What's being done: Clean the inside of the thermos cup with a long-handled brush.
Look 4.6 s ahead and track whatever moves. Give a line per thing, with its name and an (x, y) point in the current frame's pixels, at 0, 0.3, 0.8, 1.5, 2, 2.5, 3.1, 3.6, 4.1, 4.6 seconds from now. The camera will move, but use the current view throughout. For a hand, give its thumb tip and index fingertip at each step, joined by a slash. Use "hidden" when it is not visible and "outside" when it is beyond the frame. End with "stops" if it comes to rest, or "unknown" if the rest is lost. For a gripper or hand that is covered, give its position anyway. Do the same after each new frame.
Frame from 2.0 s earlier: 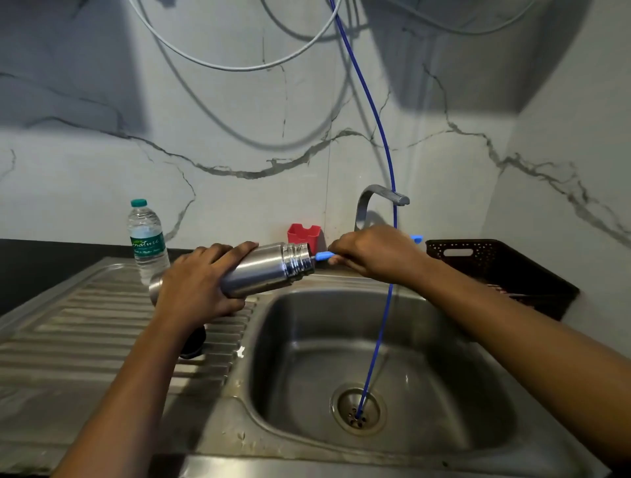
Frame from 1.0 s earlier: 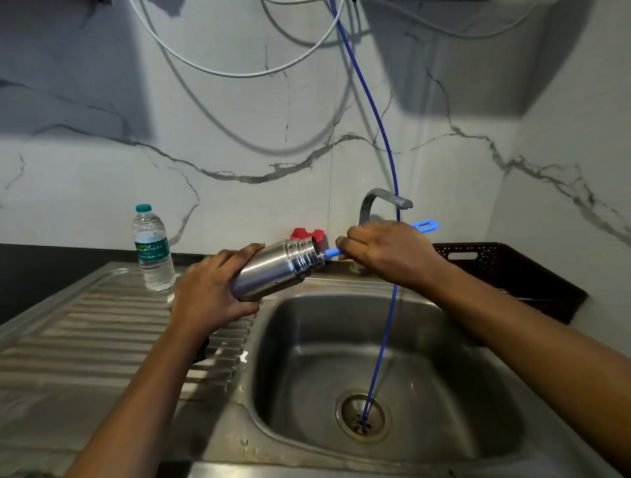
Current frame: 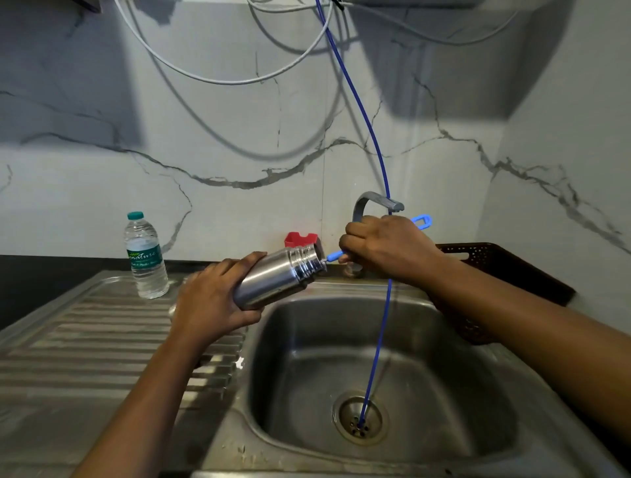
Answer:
stainless steel thermos: (252, 284) (252, 281) (253, 283) (250, 284) (231, 271) (190, 267) (185, 271) (174, 276) (171, 253) (230, 280)
blue and white bottle brush: (331, 257) (338, 267) (338, 271) (334, 260) (317, 241) (324, 207) (336, 202) (366, 199) (368, 196) (336, 206)
left hand: (262, 318)/(259, 252) (254, 313)/(259, 251) (257, 312)/(260, 251) (258, 318)/(260, 253) (235, 304)/(237, 241) (199, 298)/(194, 234) (194, 305)/(191, 236) (179, 310)/(177, 243) (199, 277)/(165, 222) (236, 273)/(235, 269)
right hand: (351, 253)/(350, 242) (339, 255)/(352, 275) (340, 260)/(347, 283) (341, 261)/(344, 254) (323, 235)/(342, 253) (355, 192)/(372, 215) (374, 187)/(382, 208) (412, 182)/(413, 200) (403, 192)/(409, 206) (353, 193)/(358, 189)

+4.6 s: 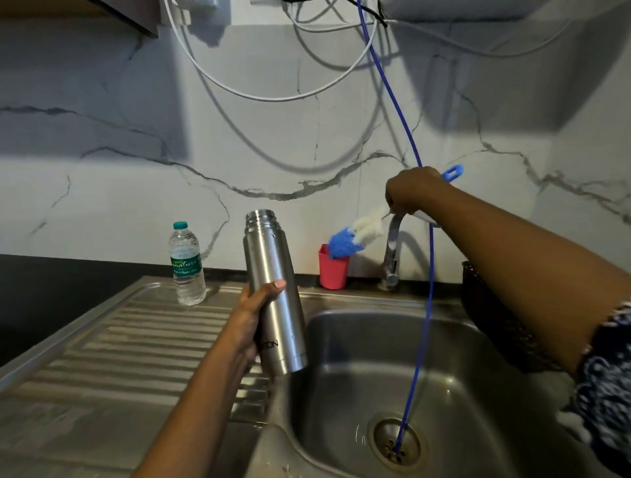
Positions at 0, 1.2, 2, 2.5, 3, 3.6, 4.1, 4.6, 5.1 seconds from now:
stainless steel thermos: (275, 293) (299, 320) (318, 330) (326, 333) (314, 330) (310, 329) (314, 331) (315, 335) (309, 334)
blue and white bottle brush: (377, 221) (416, 226) (414, 284) (413, 281) (420, 288) (396, 283) (414, 292) (396, 285) (411, 294)
left hand: (285, 287)/(278, 282) (309, 302)/(311, 311) (330, 323)/(328, 329) (331, 330)/(332, 326) (316, 311)/(331, 320) (313, 312)/(328, 316) (310, 309)/(330, 313) (313, 308)/(328, 314) (307, 307)/(326, 314)
right hand: (396, 208)/(400, 203) (451, 220)/(450, 222) (455, 295)/(443, 282) (450, 295)/(441, 284) (458, 301)/(449, 288) (433, 296)/(424, 283) (449, 304)/(444, 289) (434, 296)/(426, 286) (446, 307)/(437, 296)

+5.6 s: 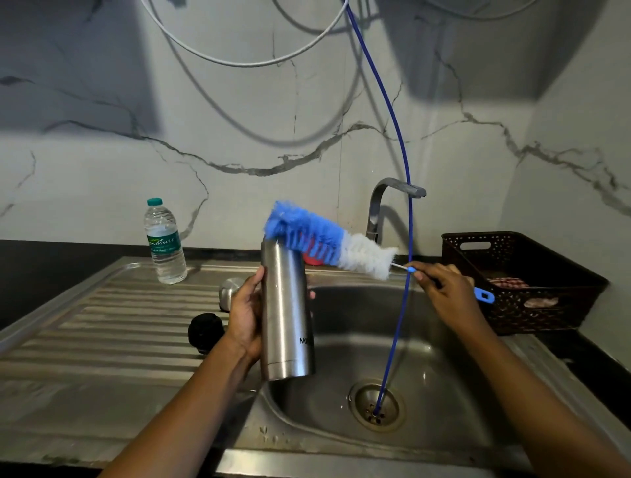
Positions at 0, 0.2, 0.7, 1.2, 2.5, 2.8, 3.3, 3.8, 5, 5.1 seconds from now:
stainless steel thermos: (286, 302) (284, 306) (283, 303) (284, 303) (248, 286) (255, 292) (263, 301) (265, 303) (253, 296) (255, 294)
blue and white bottle brush: (381, 261) (370, 260) (391, 263) (364, 259) (381, 252) (363, 182) (333, 198) (354, 172) (373, 270) (350, 247)
left hand: (275, 270)/(305, 276) (276, 273)/(307, 285) (273, 271)/(309, 283) (272, 269)/(304, 276) (224, 257)/(268, 263) (238, 266)/(263, 268) (242, 272)/(265, 278) (239, 274)/(268, 282) (224, 258)/(265, 265) (227, 256)/(266, 267)
right hand: (415, 272)/(407, 261) (405, 272)/(396, 261) (425, 276)/(418, 263) (398, 273)/(391, 261) (419, 264)/(413, 256) (396, 183)/(397, 179) (345, 172)/(349, 173) (385, 146)/(390, 147) (407, 272)/(399, 258) (385, 252)/(376, 238)

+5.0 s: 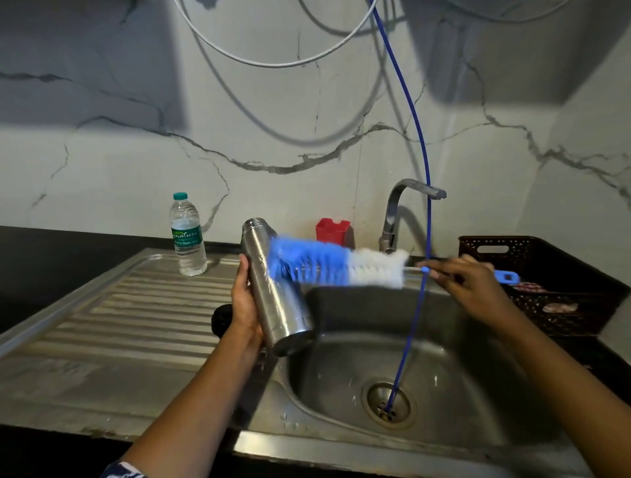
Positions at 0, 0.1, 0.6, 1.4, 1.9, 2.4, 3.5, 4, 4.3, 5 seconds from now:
stainless steel thermos: (275, 289) (277, 287) (267, 284) (263, 274) (270, 278) (267, 270) (275, 282) (271, 272) (262, 273) (265, 270)
blue and white bottle brush: (392, 269) (370, 246) (380, 274) (346, 234) (374, 263) (400, 304) (372, 264) (351, 229) (393, 312) (401, 305)
left hand: (249, 252)/(287, 260) (252, 250)/(287, 262) (244, 252)/(277, 259) (231, 247)/(276, 250) (249, 253)/(282, 255) (257, 262)/(288, 260) (250, 257)/(281, 261) (256, 251)/(284, 257) (251, 255)/(287, 264) (251, 255)/(286, 263)
right hand: (427, 272)/(419, 258) (404, 252)/(396, 237) (410, 276)/(403, 265) (376, 245)/(370, 236) (405, 271)/(398, 256) (439, 302)/(419, 285) (400, 269)/(395, 259) (380, 241)/(375, 232) (425, 310)/(408, 294) (438, 299)/(422, 283)

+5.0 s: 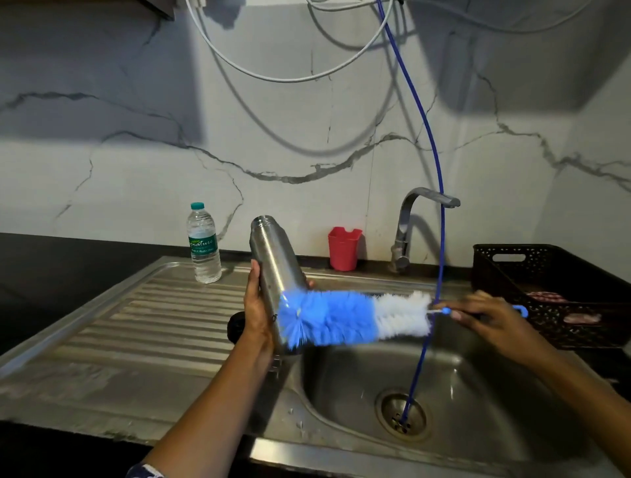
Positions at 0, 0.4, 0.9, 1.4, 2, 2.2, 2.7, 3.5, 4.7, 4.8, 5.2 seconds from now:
stainless steel thermos: (280, 278) (285, 287) (286, 288) (283, 278) (281, 281) (287, 287) (266, 274) (288, 262) (267, 261) (267, 261) (274, 263)
blue and white bottle brush: (417, 313) (372, 254) (376, 246) (417, 304) (420, 314) (381, 257) (443, 309) (428, 336) (446, 336) (436, 338) (420, 343)
left hand: (267, 263)/(300, 271) (264, 260)/(305, 261) (271, 261)/(308, 260) (272, 264)/(309, 264) (271, 256)/(314, 259) (271, 260)/(310, 256) (243, 252)/(277, 252) (303, 260)/(276, 238) (277, 252)/(248, 241) (277, 253)/(250, 240) (284, 253)/(255, 240)
right hand: (455, 308)/(438, 292) (406, 266)/(400, 254) (408, 257)/(401, 246) (445, 305)/(436, 295) (455, 315)/(435, 301) (410, 272)/(404, 259) (482, 319)/(467, 305) (461, 329)/(476, 353) (486, 345)/(474, 359) (479, 346)/(468, 362) (465, 351)/(456, 366)

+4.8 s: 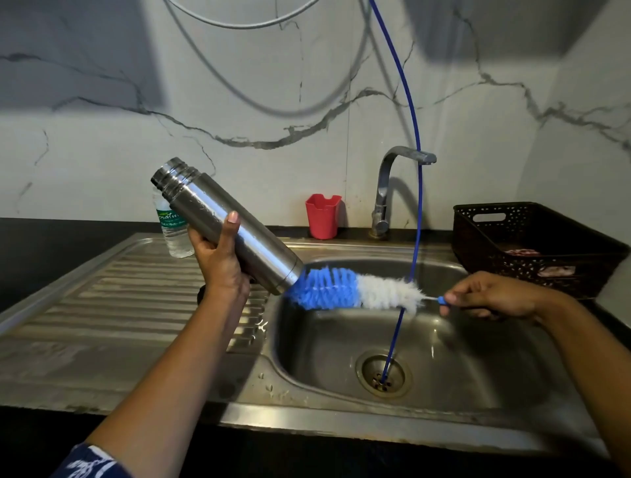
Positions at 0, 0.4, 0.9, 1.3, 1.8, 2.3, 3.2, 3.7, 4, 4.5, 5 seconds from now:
stainless steel thermos: (231, 227) (238, 228) (235, 227) (236, 227) (246, 229) (300, 226) (320, 214) (302, 244) (224, 196) (92, 224) (135, 246)
blue and white bottle brush: (407, 296) (391, 302) (414, 294) (416, 289) (397, 303) (438, 236) (414, 254) (402, 245) (361, 217) (330, 242) (330, 242)
left hand: (238, 217)/(212, 205) (246, 216)/(218, 206) (248, 217)/(217, 205) (252, 218)/(221, 203) (261, 221)/(229, 204) (324, 245)/(297, 186) (306, 226)/(342, 231) (287, 250)/(320, 255) (205, 219)/(254, 212) (89, 262)/(154, 237) (127, 264)/(173, 260)
right hand: (447, 301)/(439, 318) (433, 306)/(427, 323) (441, 297)/(446, 316) (449, 297)/(448, 315) (431, 301)/(435, 322) (471, 253)/(460, 270) (438, 269)/(432, 284) (426, 261)/(418, 276) (380, 239)/(372, 253) (349, 265)/(341, 275) (349, 263)/(343, 272)

